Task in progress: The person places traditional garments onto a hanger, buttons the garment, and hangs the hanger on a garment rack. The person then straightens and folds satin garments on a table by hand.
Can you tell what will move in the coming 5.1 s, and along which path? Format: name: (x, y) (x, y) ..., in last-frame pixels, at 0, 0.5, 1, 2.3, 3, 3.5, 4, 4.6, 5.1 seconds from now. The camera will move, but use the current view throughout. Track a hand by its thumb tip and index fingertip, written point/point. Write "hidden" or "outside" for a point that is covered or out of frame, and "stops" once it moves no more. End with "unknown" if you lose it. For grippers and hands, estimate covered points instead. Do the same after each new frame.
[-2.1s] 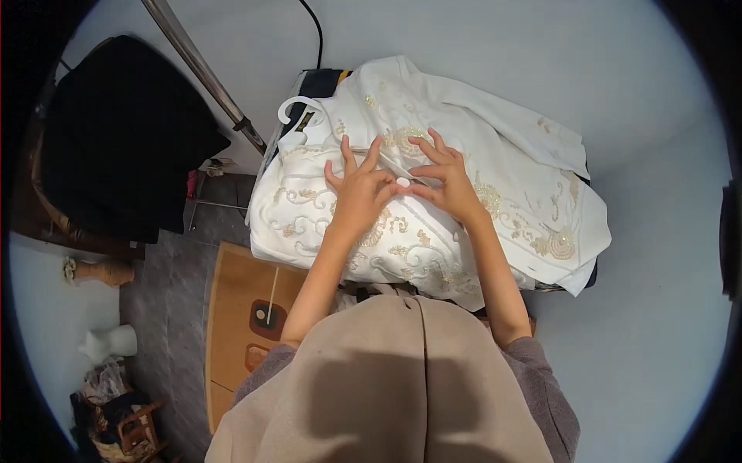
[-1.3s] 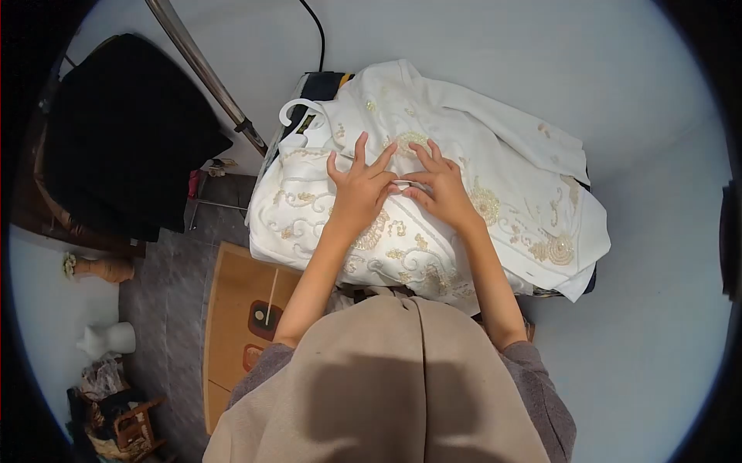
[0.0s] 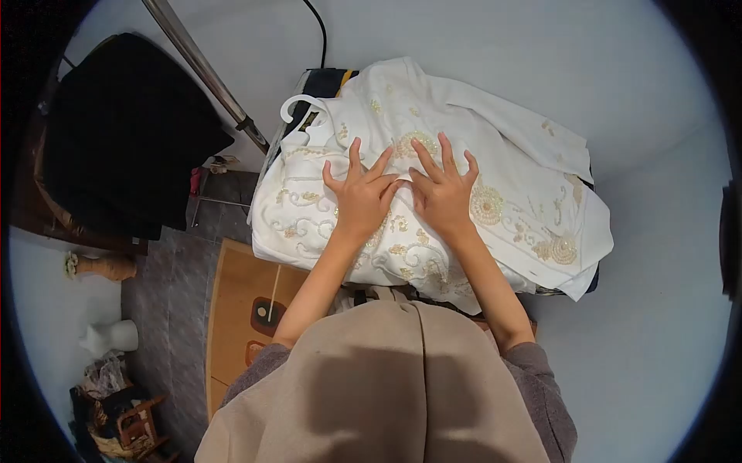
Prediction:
white embroidered jacket: (435, 179) (433, 181) (443, 185) (457, 194) (464, 195) (466, 195) (455, 194) (449, 195) (459, 200)
left hand: (400, 184)/(396, 182) (398, 191)/(398, 186) (390, 204)/(401, 189) (456, 235)/(449, 229) (447, 229)/(455, 223) (445, 222)/(457, 217) (453, 223)/(460, 215) (446, 233)/(459, 223) (473, 258)/(483, 249)
right hand: (413, 181)/(415, 180) (423, 204)/(411, 194) (480, 230)/(477, 209) (458, 241)/(466, 224) (458, 238)/(463, 220) (469, 234)/(468, 223) (465, 230)/(466, 218) (490, 282)/(499, 272) (472, 277)/(495, 271)

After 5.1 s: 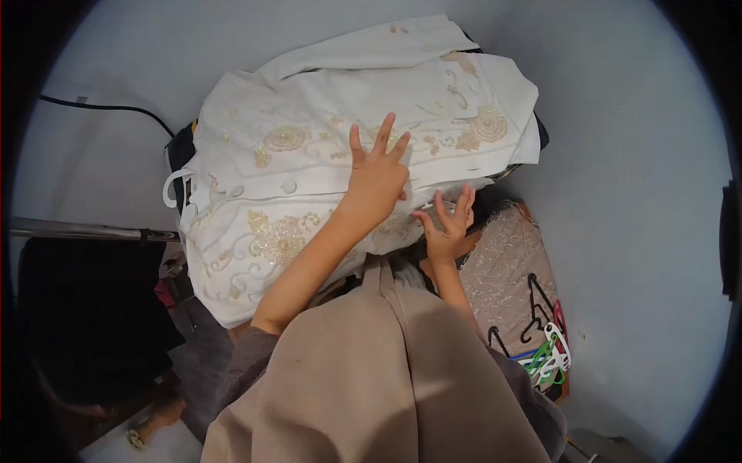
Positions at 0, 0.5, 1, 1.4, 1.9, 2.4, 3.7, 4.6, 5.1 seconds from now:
white embroidered jacket: (348, 156) (361, 149) (365, 145) (365, 147) (363, 146) (364, 143) (367, 148) (386, 149) (383, 147)
left hand: (398, 199)/(400, 184) (407, 161)/(408, 153) (406, 140)/(402, 144) (410, 151)/(405, 153) (411, 159)/(408, 160) (412, 165)/(410, 159) (410, 177)/(406, 171) (486, 203)/(486, 182) (471, 179)/(481, 166)
right hand: (414, 213)/(432, 193) (436, 183)/(442, 172) (420, 182)/(425, 171) (415, 168)/(421, 157) (415, 169)/(420, 160) (413, 169)/(422, 152) (467, 199)/(480, 183) (485, 194)/(495, 181) (473, 187)/(486, 175)

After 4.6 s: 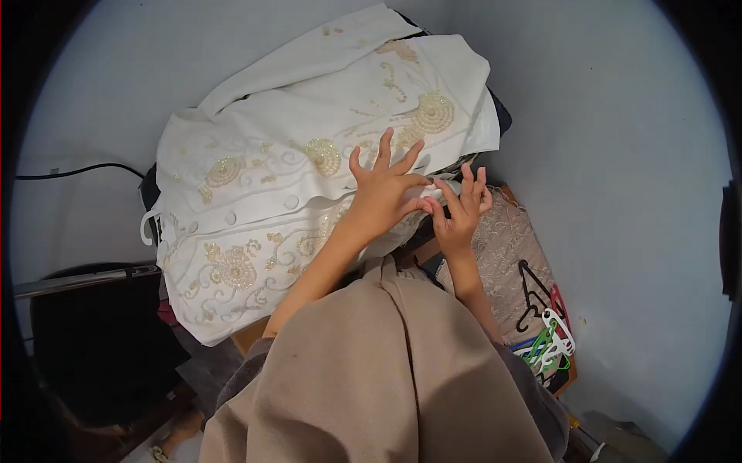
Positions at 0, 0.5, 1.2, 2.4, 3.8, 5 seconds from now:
left hand: (426, 207)/(426, 184) (412, 182)/(421, 166) (412, 161)/(407, 160) (413, 173)/(412, 164) (401, 180)/(409, 166) (402, 158)/(400, 157)
right hand: (427, 197)/(437, 181) (417, 189)/(431, 174) (402, 175)/(418, 150) (414, 182)/(426, 164) (425, 177)/(422, 162) (424, 167)/(417, 154)

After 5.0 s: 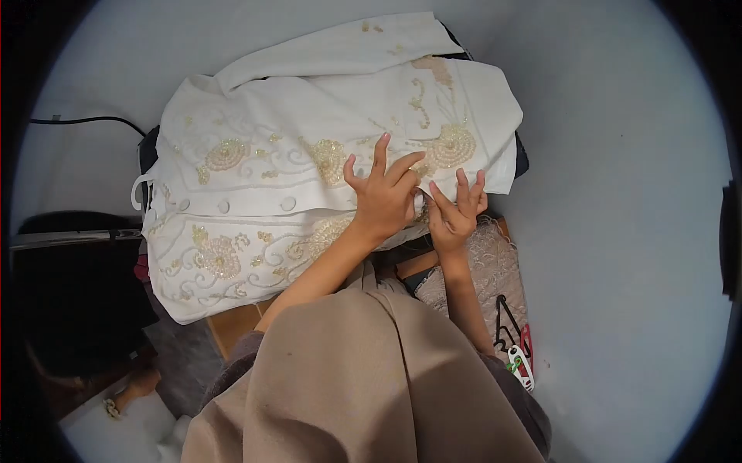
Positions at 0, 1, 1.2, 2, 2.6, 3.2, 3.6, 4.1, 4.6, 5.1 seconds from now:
white embroidered jacket: (319, 168) (319, 166) (320, 166) (318, 172) (326, 167) (317, 161) (285, 169) (241, 190) (225, 192) (247, 182)
left hand: (412, 186)/(410, 185) (413, 197)/(413, 180) (416, 207)/(419, 186) (448, 187)/(450, 175) (446, 197)/(446, 181) (402, 203)/(389, 168) (312, 208)/(288, 174) (233, 229)/(205, 210) (186, 243)/(159, 232) (159, 261)/(151, 258)
right hand: (432, 199)/(429, 185) (430, 198)/(416, 190) (438, 208)/(429, 199) (441, 190)/(476, 149) (514, 159)/(514, 137) (497, 111)/(504, 96) (459, 90)/(478, 76) (259, 102)/(251, 67) (231, 90)/(237, 67) (154, 188)/(153, 174)

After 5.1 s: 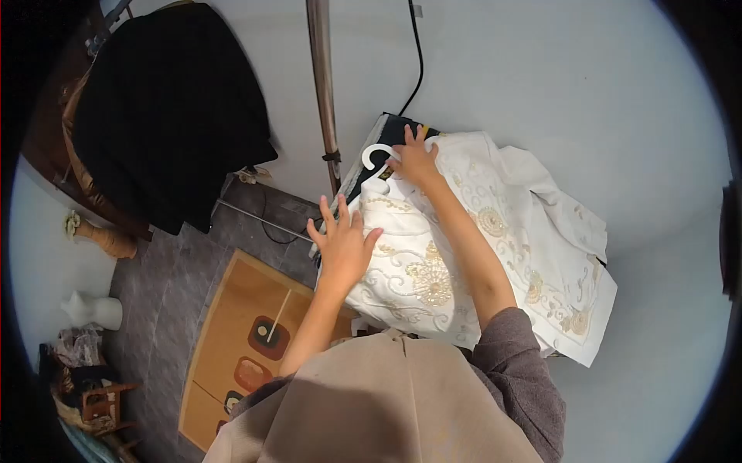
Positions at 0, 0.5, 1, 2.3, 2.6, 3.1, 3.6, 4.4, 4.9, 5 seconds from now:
white embroidered jacket: (470, 245) (454, 247) (450, 255) (365, 407) (260, 391) (140, 371) (152, 376) (208, 365) (174, 348) (166, 341)
white plastic hanger: (394, 156) (423, 135) (431, 110) (243, 362) (205, 332) (116, 336) (126, 311) (175, 275) (149, 227) (140, 207)
left hand: (376, 231)/(356, 215) (377, 224)/(367, 220) (370, 246)/(352, 210) (268, 352)/(260, 346) (210, 341)/(203, 341) (128, 341)/(103, 331) (142, 327)/(131, 316) (177, 302)/(182, 297) (150, 258)/(150, 250) (143, 242)/(141, 235)
right hand: (389, 165)/(394, 154) (418, 144)/(426, 129) (419, 120)/(432, 103) (236, 384)/(238, 375) (202, 356)/(202, 343) (115, 352)/(114, 349) (117, 333)/(120, 332) (163, 302)/(170, 301) (130, 248)/(137, 248) (122, 229)/(128, 231)

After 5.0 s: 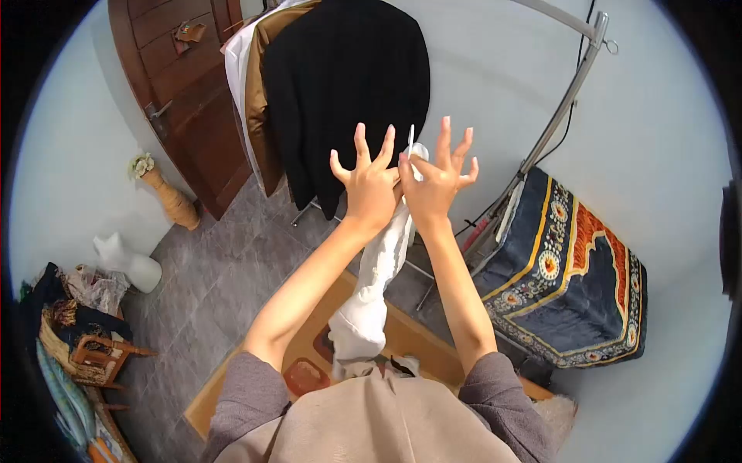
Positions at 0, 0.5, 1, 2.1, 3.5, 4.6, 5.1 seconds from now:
white embroidered jacket: (378, 272) (388, 168) (412, 77) (403, 66) (365, 103) (394, 62) (381, 63)
white plastic hanger: (409, 154) (431, 26) outside outside outside outside outside
left hand: (404, 179)/(404, 174) (423, 44)/(417, 13) outside (400, 39)/(401, 15) (362, 149)/(354, 155) (374, 64)/(380, 38) (361, 12)/outside
right hand: (403, 158)/(406, 163) (425, 21)/(427, 26) outside (414, 58)/(427, 46) (406, 152)/(415, 152) (415, 22)/(431, 10) (392, 7)/outside

